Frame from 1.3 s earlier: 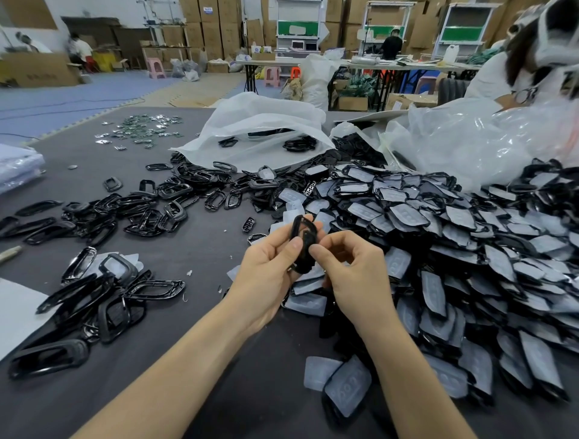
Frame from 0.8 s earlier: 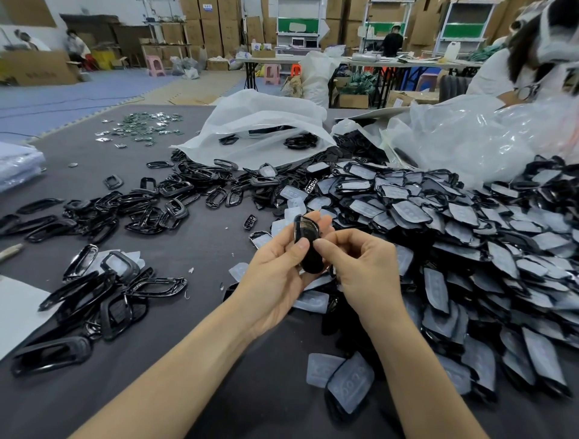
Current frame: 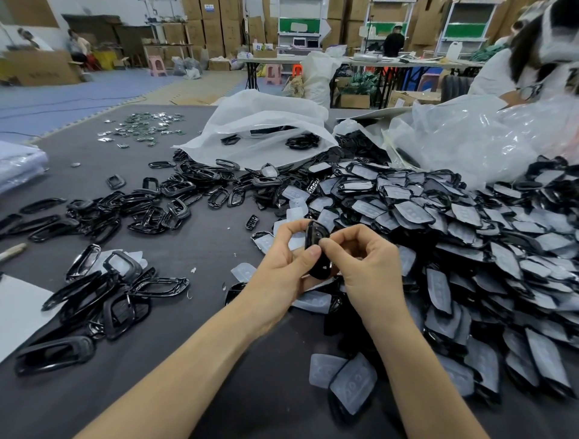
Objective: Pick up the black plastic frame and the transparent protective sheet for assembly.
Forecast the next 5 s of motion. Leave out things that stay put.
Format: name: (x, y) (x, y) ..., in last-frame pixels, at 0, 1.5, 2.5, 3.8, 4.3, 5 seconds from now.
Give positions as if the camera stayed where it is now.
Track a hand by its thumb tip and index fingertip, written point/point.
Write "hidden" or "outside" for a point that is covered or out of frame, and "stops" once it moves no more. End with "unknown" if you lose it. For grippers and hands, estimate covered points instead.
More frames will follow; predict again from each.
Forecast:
black plastic key fob frame: (318, 249) (262, 221) (307, 235) (315, 256) stops
translucent protective sheet: hidden hidden (312, 247) (318, 255) stops
left hand: (320, 246)/(321, 227) (264, 221)/(264, 207) (306, 243)/(312, 230) (317, 248)/(330, 241) (320, 249)/(330, 241) (315, 251)/(327, 242)
right hand: (319, 241)/(328, 245) (295, 215)/(290, 221) (322, 240)/(321, 231) (321, 244)/(323, 230) (327, 243)/(327, 239) (325, 250)/(326, 240)

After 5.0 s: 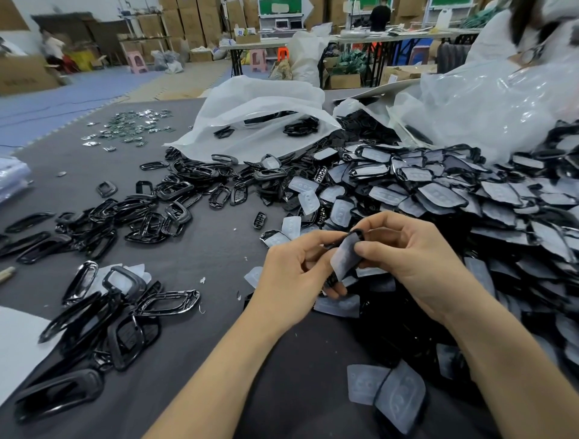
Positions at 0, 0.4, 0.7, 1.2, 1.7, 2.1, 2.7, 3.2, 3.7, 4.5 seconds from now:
black plastic key fob frame: (344, 257) (345, 257) (346, 254) (347, 252) (344, 255) (341, 262) (361, 246) (345, 234) (343, 232) (370, 242)
translucent protective sheet: (346, 256) (349, 258) (350, 252) (348, 251) (345, 254) (343, 262) (364, 241) hidden hidden hidden
left hand: (342, 249)/(356, 239) (344, 249)/(359, 238) (338, 237)/(358, 235) (336, 247)/(351, 238) (329, 237)/(346, 249) (335, 241)/(344, 254) (351, 261)/(360, 244) (323, 230)/(340, 232) (317, 225)/(337, 230) (337, 233)/(348, 233)
right hand: (352, 247)/(353, 236) (354, 245)/(355, 237) (356, 238)/(361, 231) (354, 239)/(357, 231) (352, 231)/(348, 235) (344, 237)/(342, 240) (369, 232)/(368, 229) (371, 225)/(363, 228) (370, 221)/(348, 234) (393, 241)/(402, 249)

